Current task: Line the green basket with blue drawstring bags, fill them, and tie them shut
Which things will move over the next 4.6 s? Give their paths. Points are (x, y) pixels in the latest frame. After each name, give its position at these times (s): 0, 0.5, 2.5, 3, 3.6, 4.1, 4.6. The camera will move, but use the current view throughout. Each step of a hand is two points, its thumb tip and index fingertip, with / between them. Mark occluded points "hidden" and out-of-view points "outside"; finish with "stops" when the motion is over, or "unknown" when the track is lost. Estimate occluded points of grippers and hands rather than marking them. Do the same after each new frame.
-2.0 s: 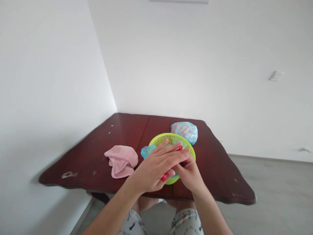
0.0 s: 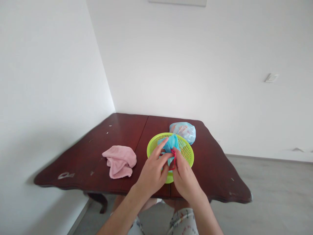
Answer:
blue drawstring bag: (169, 148) (168, 159) (164, 125) (166, 128) stops
left hand: (166, 161)/(174, 158) (164, 156)/(164, 150) (163, 180)/(161, 166) (124, 168)/(124, 160) (128, 167)/(118, 155) (127, 166)/(122, 157) (127, 166)/(121, 158)
right hand: (174, 163)/(169, 145) (164, 169)/(170, 144) (166, 117)/(167, 115) (173, 121)/(175, 118) (167, 125)/(167, 124) (207, 173)/(204, 170) (190, 180)/(189, 173)

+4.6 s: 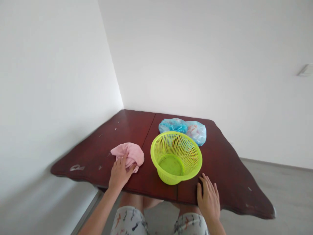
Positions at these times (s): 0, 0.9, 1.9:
pink cloth: (129, 155) (136, 195) (196, 171)
left hand: (133, 163)/(127, 155) (129, 199)/(131, 188) (165, 183)/(156, 150)
right hand: (198, 185)/(198, 177) (185, 217)/(182, 206) (193, 161)/(202, 149)

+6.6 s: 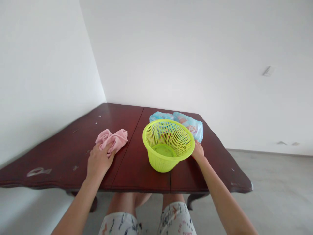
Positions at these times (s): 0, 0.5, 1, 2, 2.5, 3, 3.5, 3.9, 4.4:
blue drawstring bag with orange and white contents: (190, 127) (217, 155) (235, 201) (227, 201) (224, 198) (227, 204) (227, 207) (224, 209) (218, 215)
pink cloth: (112, 141) (113, 142) (113, 148) stops
left hand: (114, 149)/(112, 142) (116, 148)/(112, 140) (166, 185)/(169, 191) (183, 187)/(179, 184) (174, 179)/(171, 179) (182, 185)/(179, 184) (171, 183)/(172, 184) (174, 188)/(174, 187) (167, 194)/(164, 202)
right hand: (188, 146)/(189, 145) (216, 166)/(219, 174) (198, 192)/(195, 201) (187, 189)/(187, 185) (209, 177)/(207, 179) (190, 182)/(190, 178) (205, 182)/(206, 175) (184, 188)/(181, 181) (220, 173)/(216, 177)

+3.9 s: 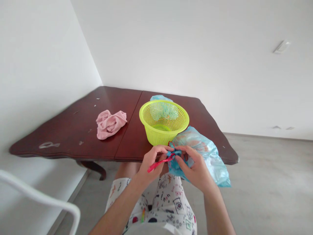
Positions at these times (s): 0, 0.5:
left hand: (166, 154)/(167, 154) (160, 159)/(158, 165)
right hand: (176, 155)/(174, 150) (207, 142)/(204, 147)

